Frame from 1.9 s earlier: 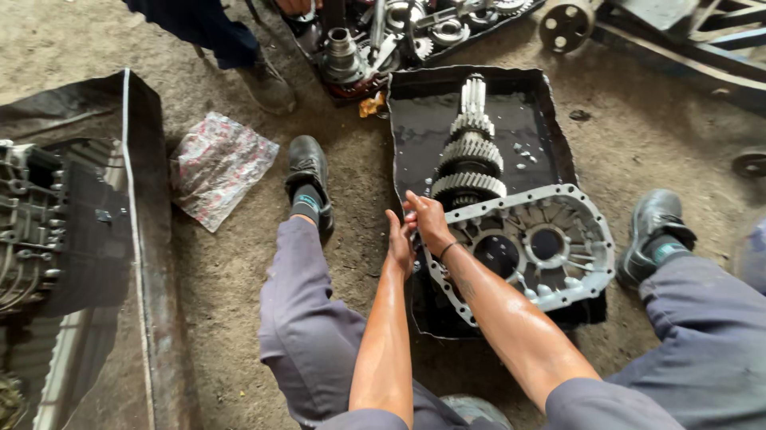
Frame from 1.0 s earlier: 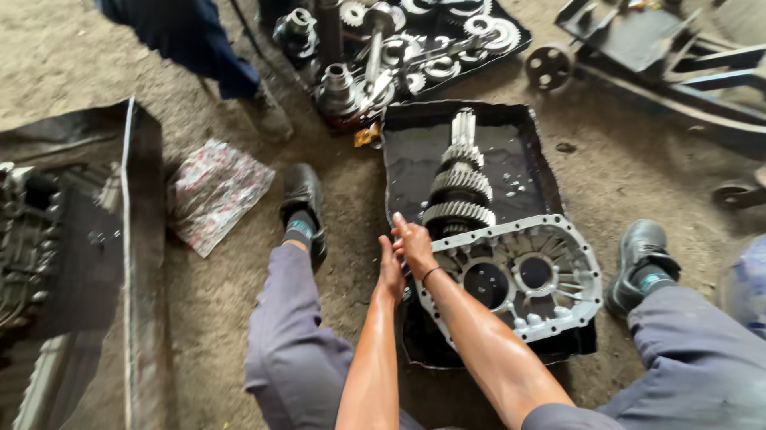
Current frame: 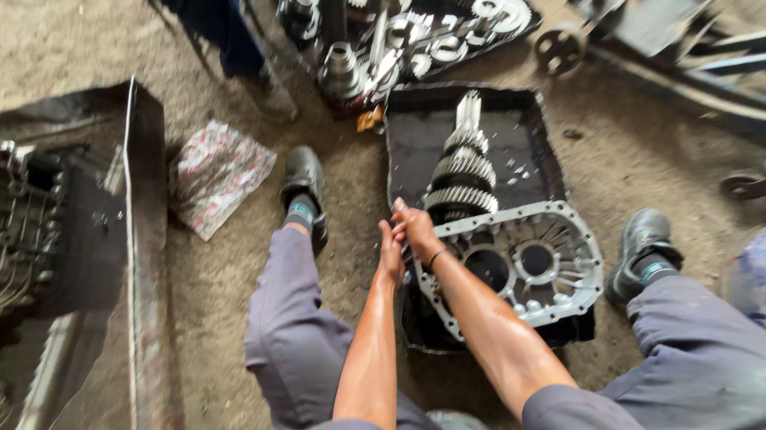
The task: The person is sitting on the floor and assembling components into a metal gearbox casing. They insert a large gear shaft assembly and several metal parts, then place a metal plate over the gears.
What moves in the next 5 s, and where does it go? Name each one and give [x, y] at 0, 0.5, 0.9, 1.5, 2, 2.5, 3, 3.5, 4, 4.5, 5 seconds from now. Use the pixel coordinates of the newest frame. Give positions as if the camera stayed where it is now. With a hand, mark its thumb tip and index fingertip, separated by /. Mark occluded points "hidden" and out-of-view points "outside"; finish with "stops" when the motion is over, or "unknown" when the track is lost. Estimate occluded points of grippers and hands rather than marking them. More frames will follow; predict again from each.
left hand: [380, 224]/[413, 220] [380, 225]/[412, 228] [380, 221]/[405, 213] [384, 220]/[415, 219] [383, 219]/[413, 218] [380, 219]/[409, 214] [384, 221]/[409, 216] [389, 221]/[411, 215] [401, 212]/[420, 217] [408, 218]/[417, 219] [432, 197]/[437, 191]
right hand: [398, 201]/[392, 220] [395, 202]/[390, 218] [396, 199]/[390, 215] [395, 193]/[393, 217] [386, 202]/[393, 204] [370, 212]/[394, 205] [369, 218]/[399, 201] [374, 215]/[401, 204] [384, 198]/[403, 181] [394, 205]/[408, 189] [420, 193]/[427, 167]

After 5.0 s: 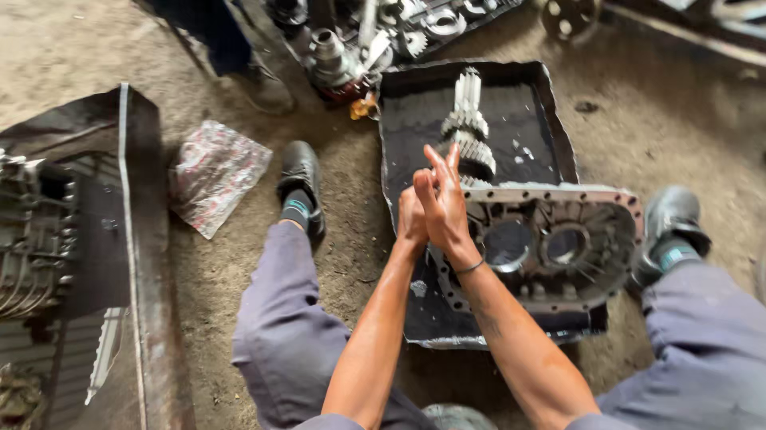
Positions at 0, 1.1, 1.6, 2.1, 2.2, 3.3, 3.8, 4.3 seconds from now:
silver gearbox cover plate with two bores: [536, 245] [529, 229] [528, 228] [538, 231] [542, 232] [534, 229] [526, 216] [524, 224]
left hand: [436, 177]/[444, 169] [419, 196]/[429, 167] [427, 213]/[423, 190] [436, 213]/[435, 197] [436, 213]/[437, 198] [424, 200]/[436, 193] [422, 194]/[428, 185] [421, 189]/[415, 178]
right hand: [418, 176]/[429, 145] [373, 195]/[395, 166] [369, 215]/[384, 197] [366, 193]/[385, 199] [365, 195]/[393, 204] [433, 216]/[438, 206] [467, 262]/[466, 257] [487, 299]/[491, 293]

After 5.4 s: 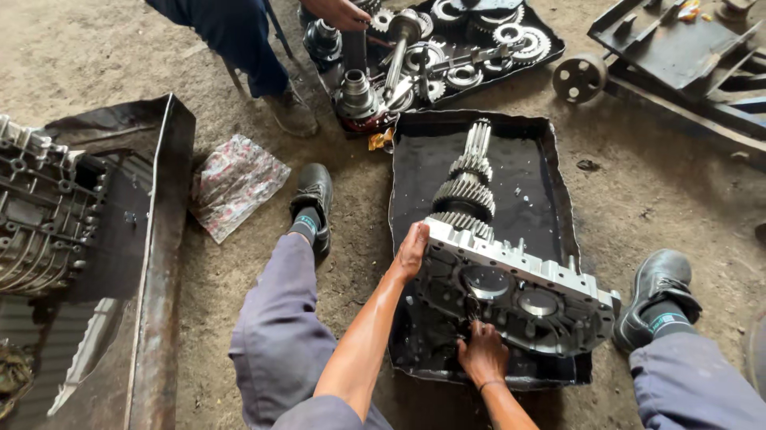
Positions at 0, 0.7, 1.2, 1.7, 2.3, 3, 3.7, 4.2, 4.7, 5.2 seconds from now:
silver gearbox cover plate with two bores: [515, 289] [506, 277] [506, 275] [509, 277] [510, 280] [511, 281] [513, 279] stops
dark oily rag: [473, 315] [485, 315] [492, 318] stops
left hand: [426, 227]/[432, 224] [415, 225]/[413, 233] stops
right hand: [461, 342]/[475, 329] [466, 341]/[498, 342] [487, 346]/[509, 341] [498, 352]/[512, 349] [487, 352]/[504, 352] [483, 347]/[504, 341] [483, 348]/[504, 343] [485, 348]/[507, 343] [484, 346]/[505, 343] [498, 349]/[516, 343]

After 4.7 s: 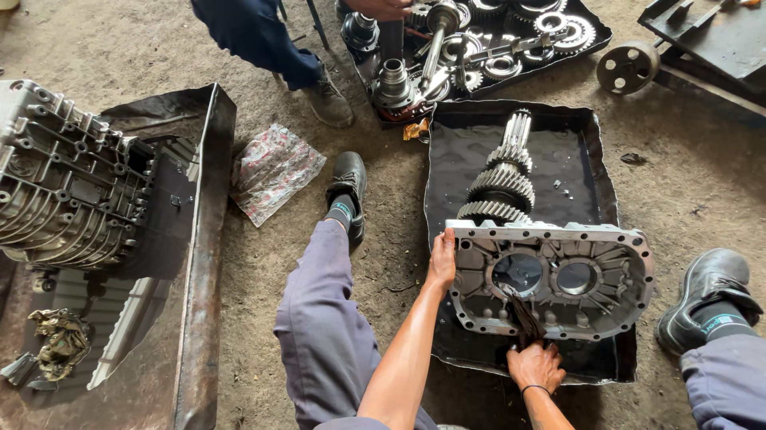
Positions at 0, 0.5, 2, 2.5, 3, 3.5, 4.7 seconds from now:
dark oily rag: [524, 320] [527, 323] [530, 331] [524, 316] [516, 295] [515, 276] [516, 277]
right hand: [514, 350]/[536, 347] [528, 353]/[547, 348] [549, 353]/[557, 357] [536, 324]/[543, 320] [511, 302]/[520, 294] [497, 288]/[502, 283] [510, 283]/[510, 279]

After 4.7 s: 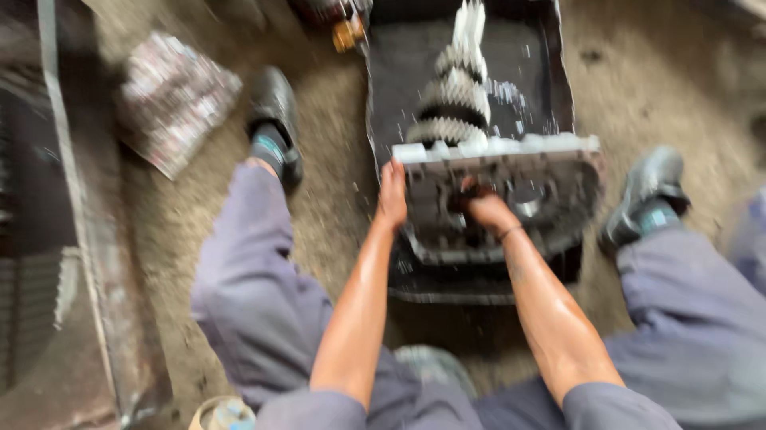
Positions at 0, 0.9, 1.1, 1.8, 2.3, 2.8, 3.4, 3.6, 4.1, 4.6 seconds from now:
silver gearbox cover plate with two bores: [497, 197] [494, 186] [495, 183] [494, 175] [491, 175] [496, 182] [505, 190] [504, 188] [515, 192] [523, 204]
dark oily rag: [468, 197] [448, 182] [443, 193] [449, 186] [405, 163] hidden hidden hidden hidden hidden
left hand: [395, 167]/[405, 166] [416, 173]/[432, 159] [430, 178]/[451, 166] [409, 193]/[419, 186] [398, 189]/[414, 183] [403, 193]/[417, 195] [399, 203]/[401, 204] [403, 205]/[400, 204] [413, 211]/[410, 203] [432, 208]/[429, 199]
right hand: [462, 204]/[461, 199] [445, 152]/[441, 153] [443, 176]/[446, 183] [435, 165]/[435, 166] [384, 128]/[387, 137] [415, 180]/[426, 186] [423, 199]/[427, 188] [418, 204]/[419, 165] [399, 190]/[409, 172] [391, 184]/[413, 169]

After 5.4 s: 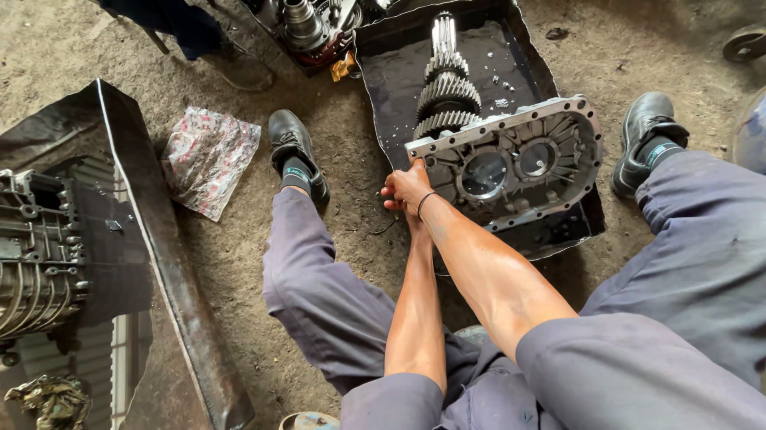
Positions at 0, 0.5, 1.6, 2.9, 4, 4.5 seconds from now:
silver gearbox cover plate with two bores: [507, 165] [505, 165] [506, 163] [501, 162] [483, 166] [484, 167]
left hand: [428, 194]/[420, 184] [409, 191]/[409, 182] [438, 199]/[423, 189] [422, 201]/[418, 195] [403, 190]/[394, 179] [405, 191]/[395, 180]
right hand: [388, 180]/[412, 152] [390, 185]/[405, 162] [401, 182]/[410, 163] [401, 181]/[406, 163] [487, 196]/[475, 198] [466, 203]/[475, 202]

